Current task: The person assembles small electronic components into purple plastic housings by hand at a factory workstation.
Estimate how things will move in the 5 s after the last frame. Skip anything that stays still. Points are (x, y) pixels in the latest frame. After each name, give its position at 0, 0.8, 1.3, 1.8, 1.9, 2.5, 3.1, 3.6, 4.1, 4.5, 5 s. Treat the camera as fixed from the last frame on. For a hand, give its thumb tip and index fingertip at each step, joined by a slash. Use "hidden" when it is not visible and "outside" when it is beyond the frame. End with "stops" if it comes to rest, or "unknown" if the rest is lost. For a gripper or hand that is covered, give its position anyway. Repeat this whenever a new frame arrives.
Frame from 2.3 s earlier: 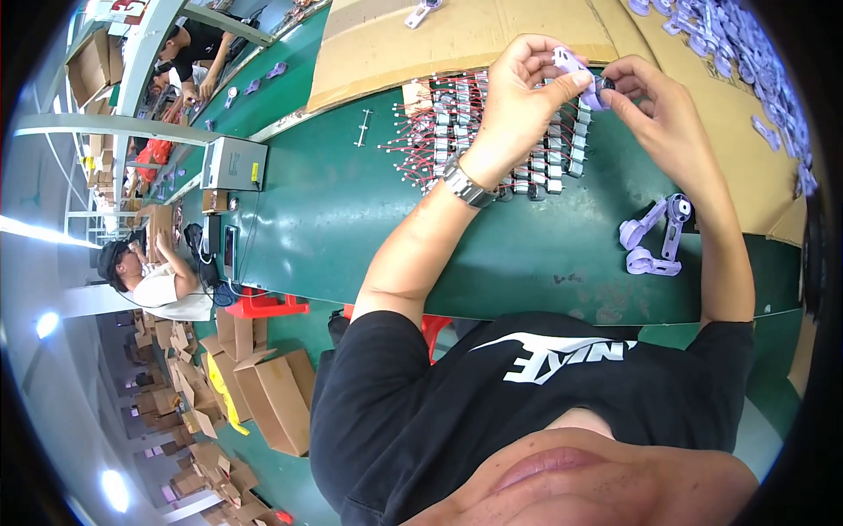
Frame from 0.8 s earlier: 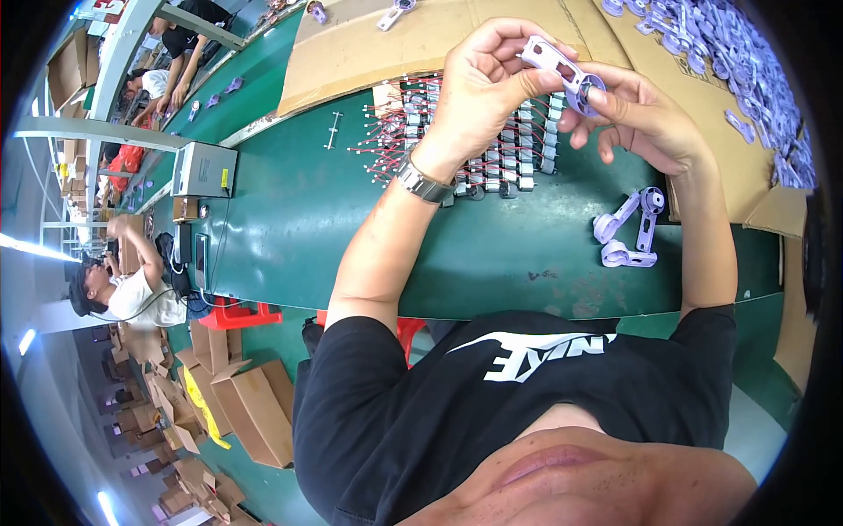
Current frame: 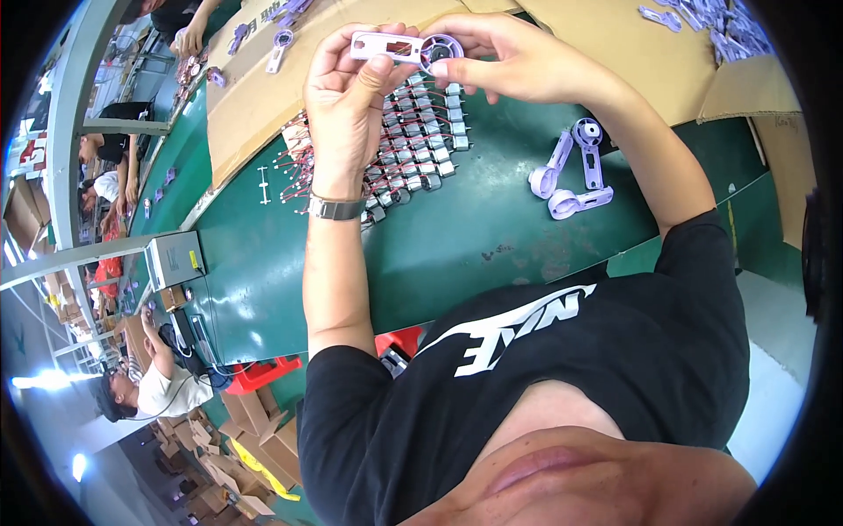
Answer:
purple plastic housing: (406, 50) (305, 23) hidden hidden hidden hidden hidden hidden hidden hidden hidden
purple plastic housing: (552, 166) (552, 166) (520, 135) (429, 94) (421, 101) (356, 86) (358, 74) (371, 75) (378, 76) (387, 79) (385, 77)
small motor with wires: hidden hidden hidden hidden hidden hidden (454, 116) (457, 86) hidden hidden hidden
left hand: (382, 53)/(368, 24) (322, 25)/(296, 5) (476, 132)/(478, 105) (427, 121)/(416, 80) (433, 126)/(422, 87) (334, 68)/(370, 62) (337, 67)/(355, 54) (342, 66)/(368, 47) (347, 68)/(374, 48) stops
right hand: (436, 69)/(418, 58) (467, 111)/(454, 108) (529, 148)/(521, 126) (431, 90)/(419, 61) (426, 103)/(409, 60) (465, 147)/(448, 131) (432, 91)/(436, 97) (430, 77)/(438, 81) (427, 83)/(430, 77) (425, 78)/(431, 72) (430, 98)/(422, 85)

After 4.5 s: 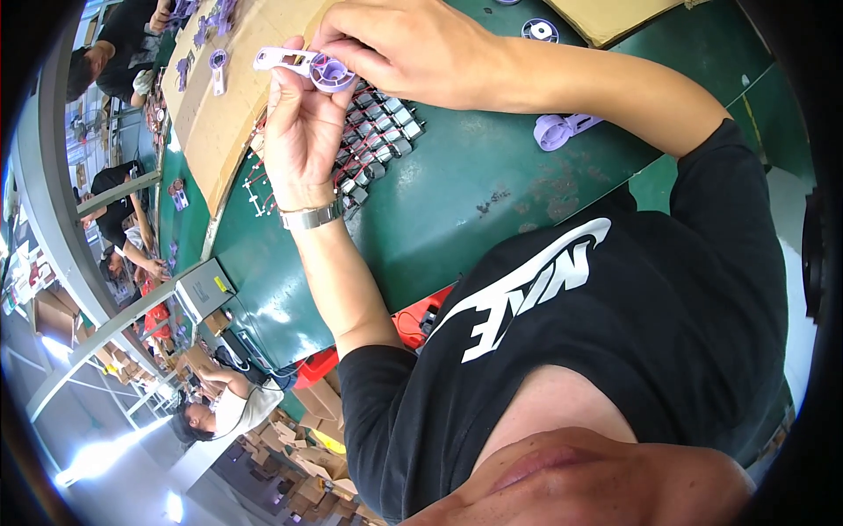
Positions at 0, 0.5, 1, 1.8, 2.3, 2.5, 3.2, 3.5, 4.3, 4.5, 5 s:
purple plastic housing: (307, 66) (304, 65) (314, 66) (307, 63) (307, 63) (315, 62) (316, 60) (299, 63) (311, 70) (313, 69) (220, 59)
small motor with wires: hidden hidden hidden (344, 46) (327, 44) (340, 43) (343, 47) (332, 47) (345, 58) (349, 56) hidden
left hand: (270, 75)/(295, 41) (266, 78)/(290, 42) (289, 76)/(304, 42) (280, 73)/(288, 41) (285, 72)/(287, 46) (298, 71)/(296, 45) (306, 73)/(292, 46) (288, 83)/(274, 55) (311, 83)/(297, 51) (309, 84)/(294, 53) (229, 96)/(159, 126)
right hand: (332, 53)/(340, 43) (347, 71)/(336, 61) (361, 71)/(368, 65) (355, 40)/(328, 23) (368, 44)/(344, 34) (366, 37)/(347, 28) (355, 38)/(344, 27) (335, 60)/(331, 41) (344, 60)/(326, 53) (338, 64)/(332, 66) (495, 106)/(456, 80)

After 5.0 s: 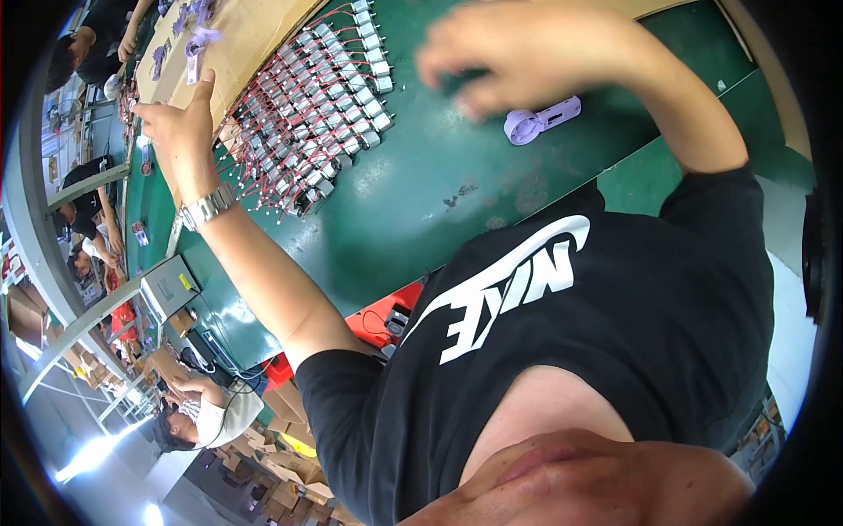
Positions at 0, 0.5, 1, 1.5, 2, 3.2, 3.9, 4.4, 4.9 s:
purple plastic housing: (541, 120) (322, 21) (248, 63) (289, 51) (294, 53) (295, 55) (303, 52) (283, 52) (286, 56)
small motor with wires: hidden hidden hidden hidden hidden (353, 32) hidden hidden (370, 21)
left hand: (208, 75)/(136, 102) (351, 49)/outside (246, 56)/(250, 35) (284, 56)/(285, 31) (274, 65)/(277, 35) (273, 68)/(275, 34) (292, 67)/(283, 35) (273, 65)/(269, 36) (275, 66)/(265, 41)
right hand: (474, 96)/(438, 69) outside/(337, 30) (358, 67)/(361, 60) (348, 54)/(363, 56) (327, 52)/(322, 42) (330, 37)/(331, 32) (337, 38)/(331, 39) (312, 33)/(313, 11) (349, 34)/outside

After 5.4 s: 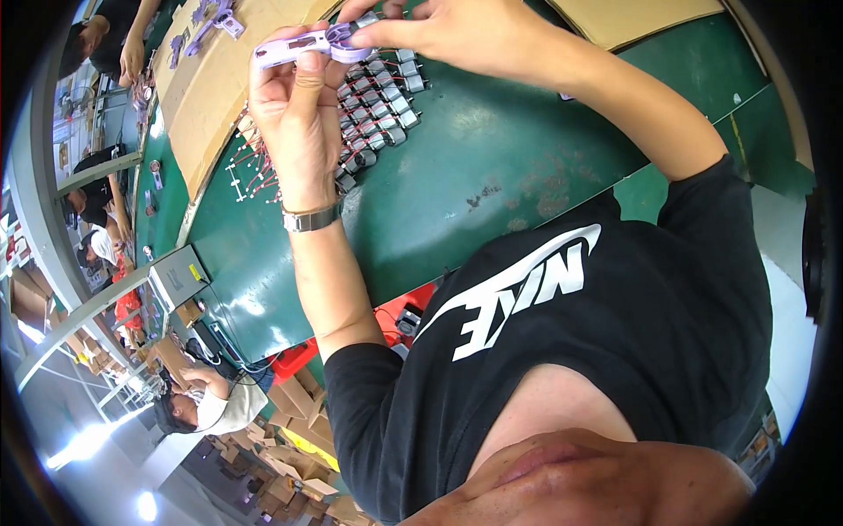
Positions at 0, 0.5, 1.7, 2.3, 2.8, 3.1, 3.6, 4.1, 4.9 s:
purple plastic housing: (314, 47) (337, 47) (350, 64) (344, 52) (204, 51) stops
purple plastic housing: (566, 96) (566, 96) (566, 96) (566, 96) (566, 96) (543, 76) (324, 35) (299, 47) (337, 67)
small motor with wires: (365, 22) (370, 24) (388, 60) (378, 47) hidden hidden hidden hidden hidden
left hand: (306, 54)/(298, 28) (346, 51)/(327, 26) (355, 74)/(341, 41) (342, 61)/(325, 29) (215, 55)/(167, 75) (370, 47)/(340, 62) (325, 29)/(323, 10) (282, 40)/(290, 25) (312, 37)/(346, 30)
right hand: (369, 30)/(356, 11) (383, 27)/(368, 9) (376, 67)/(349, 67) (375, 63)/(344, 44) (464, 21)/(476, 9) (526, 62)/(539, 40) (370, 40)/(378, 43) (372, 56)/(369, 56) (378, 37)/(377, 30)

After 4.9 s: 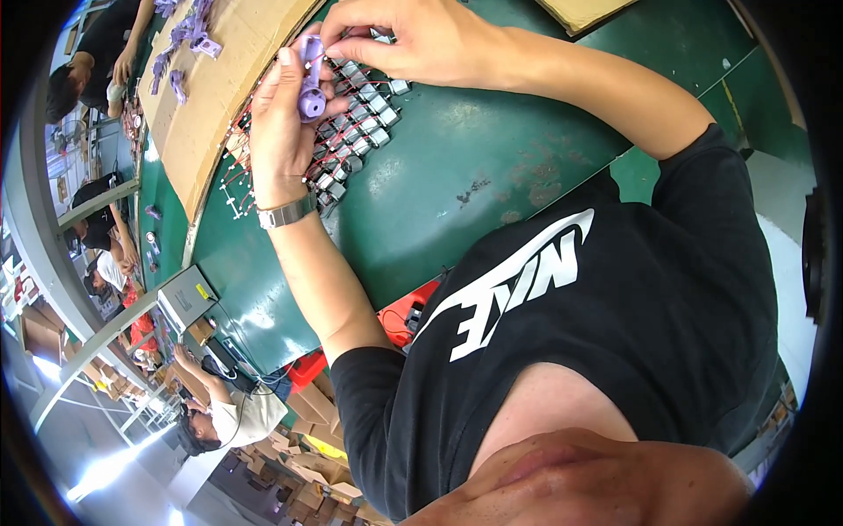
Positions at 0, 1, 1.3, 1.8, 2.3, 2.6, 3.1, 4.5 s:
purple plastic housing: (311, 79) (313, 75) (291, 84) (312, 58) (317, 58) (321, 56) (327, 56) (316, 50)
small motor with wires: (382, 33) (385, 26) (386, 31) (388, 54) hidden hidden hidden (354, 43)
left hand: (282, 51)/(318, 39) (280, 61)/(318, 51) (273, 60)/(293, 57) (281, 52)/(296, 59) (282, 52)/(300, 63) (290, 48)/(307, 58) (303, 46)/(315, 59) (304, 47)/(305, 58)
right hand: (345, 45)/(343, 37) (348, 45)/(344, 33) (353, 48)/(347, 42) (361, 62)/(367, 56) (360, 53)/(364, 43) (367, 57)/(365, 44) (366, 58)/(364, 46) (367, 45)/(359, 24)

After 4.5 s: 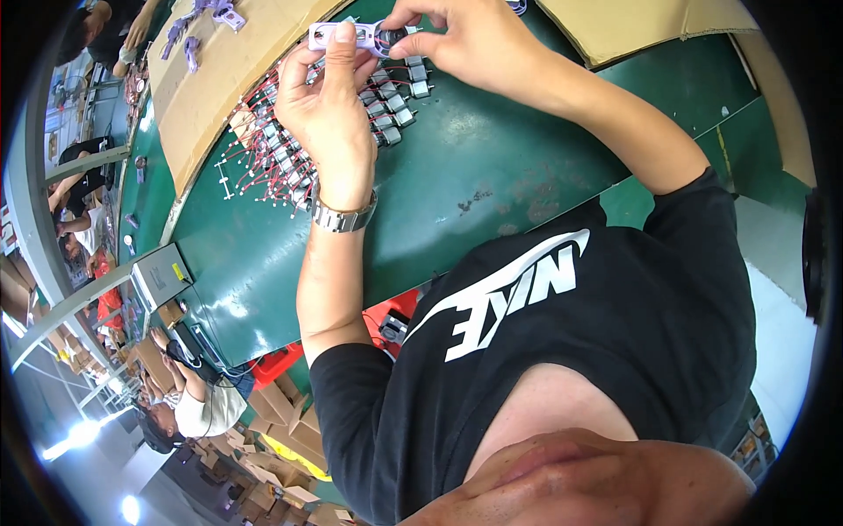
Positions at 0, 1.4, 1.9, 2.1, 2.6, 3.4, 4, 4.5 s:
purple plastic housing: (353, 37) (362, 35) (272, 2) (228, 0) hidden hidden hidden hidden
purple plastic housing: (516, 7) (516, 7) (447, 3) (417, 4) (343, 16) (303, 32) (313, 36) (320, 35)
small motor with wires: (393, 38) (396, 32) outside (246, 2) hidden hidden hidden hidden
left hand: (342, 33)/(338, 43) (342, 31)/(343, 38) outside/(261, 0) (202, 12)/(167, 31) (311, 6)/(342, 2) (280, 34)/(297, 19) (290, 26)/(300, 33) (302, 23)/(309, 32)
right hand: (404, 43)/(401, 21) (388, 34)/(366, 37) (451, 7)/outside (498, 13)/outside (383, 28)/outside outside/(361, 5) (365, 26)/(350, 16) (369, 45)/(358, 34)

